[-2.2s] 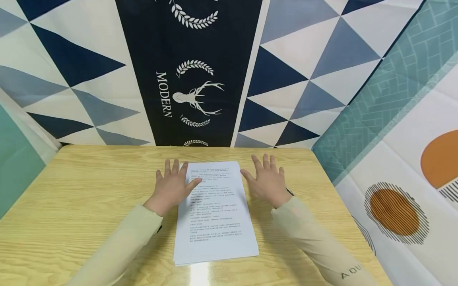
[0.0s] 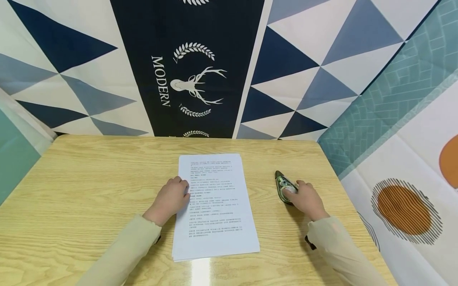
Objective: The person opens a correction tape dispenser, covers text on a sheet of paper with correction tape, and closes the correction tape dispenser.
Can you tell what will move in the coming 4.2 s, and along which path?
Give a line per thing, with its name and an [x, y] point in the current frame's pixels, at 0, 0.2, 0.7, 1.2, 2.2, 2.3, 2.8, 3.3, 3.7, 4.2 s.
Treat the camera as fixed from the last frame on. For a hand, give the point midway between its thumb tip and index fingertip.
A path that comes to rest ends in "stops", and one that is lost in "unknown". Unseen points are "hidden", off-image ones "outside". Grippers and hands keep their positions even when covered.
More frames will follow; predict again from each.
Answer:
green and black correction tape dispenser: [284, 187] [284, 186] [281, 186] [280, 185] [268, 178] [266, 178] [252, 178] [238, 179] [230, 180] [220, 184]
small dark dispenser cap: [278, 173] [276, 173] [271, 173] [269, 173] [252, 167] [249, 168] [233, 173] [220, 176] [211, 178] [202, 184]
left hand: [195, 192] [194, 193] [195, 193] [194, 193] [194, 192] [194, 191] [194, 186] [197, 183] [201, 183] [209, 184]
right hand: [299, 186] [298, 186] [293, 185] [291, 182] [278, 174] [276, 175] [261, 176] [248, 177] [239, 178] [230, 181]

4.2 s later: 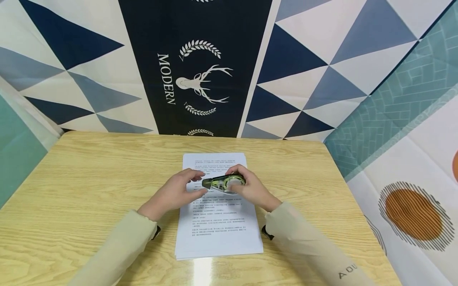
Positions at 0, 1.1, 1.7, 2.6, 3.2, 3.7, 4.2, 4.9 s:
small dark dispenser cap: [206, 184] [200, 185] [198, 182] [198, 182] [197, 183] [188, 182] [174, 184] [160, 191]
left hand: [213, 183] [214, 187] [212, 185] [211, 185] [210, 185] [200, 184] [186, 186] [171, 193]

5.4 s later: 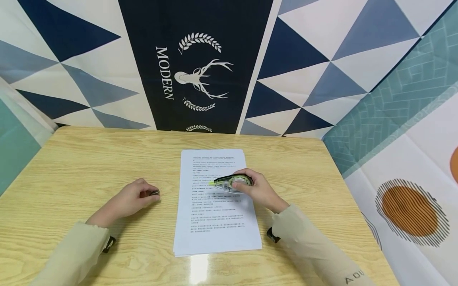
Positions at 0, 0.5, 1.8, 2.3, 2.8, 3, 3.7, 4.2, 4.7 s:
left hand: [166, 195] [165, 194] [161, 192] [159, 189] [174, 183] [182, 184] [195, 191] [197, 192] [198, 193]

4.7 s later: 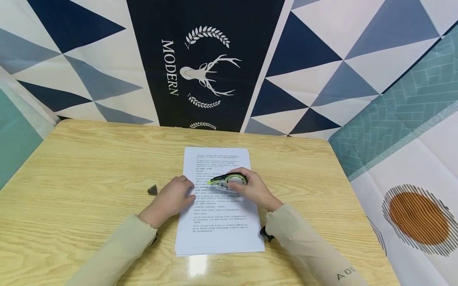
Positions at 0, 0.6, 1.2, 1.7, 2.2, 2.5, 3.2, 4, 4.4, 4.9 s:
green and black correction tape dispenser: [228, 182] [221, 180] [213, 180] [211, 181] [208, 180] [207, 180] [207, 178] [216, 179] [221, 179] [226, 179]
right hand: [234, 180] [227, 179] [218, 180] [215, 179] [213, 180] [213, 180] [214, 178] [223, 179] [228, 179] [232, 179]

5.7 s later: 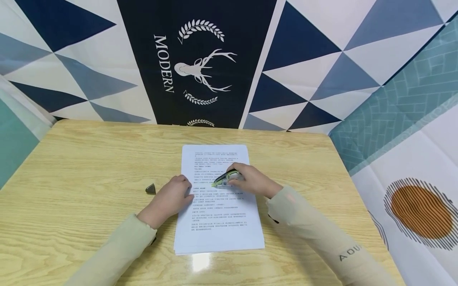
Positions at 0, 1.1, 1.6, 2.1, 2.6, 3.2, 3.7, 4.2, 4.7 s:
green and black correction tape dispenser: [227, 179] [232, 183] [226, 193] [218, 206] [211, 213] [205, 217] [202, 218] [206, 217] [214, 216]
left hand: [199, 193] [196, 202] [196, 215] [197, 220] [196, 223] stops
right hand: [234, 179] [238, 182] [232, 192] [224, 206] [218, 213] [213, 216] [209, 217] [215, 216] [223, 217]

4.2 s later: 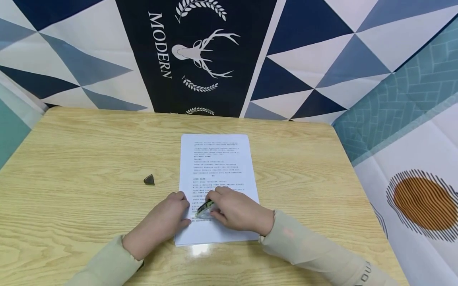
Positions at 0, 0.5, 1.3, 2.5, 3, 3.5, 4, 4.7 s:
green and black correction tape dispenser: [207, 210] [215, 209] [226, 209] [239, 200] [239, 194] [241, 189] [241, 188] [232, 187]
small dark dispenser cap: [149, 180] [149, 180] [149, 180] [149, 180] [149, 180] [148, 180] [155, 179] [177, 184]
left hand: [195, 217] [195, 217] [196, 217] [178, 198] [155, 183] [156, 184] [163, 182] [185, 187]
right hand: [215, 209] [224, 210] [235, 209] [246, 200] [246, 192] [249, 188] [248, 185] [239, 183]

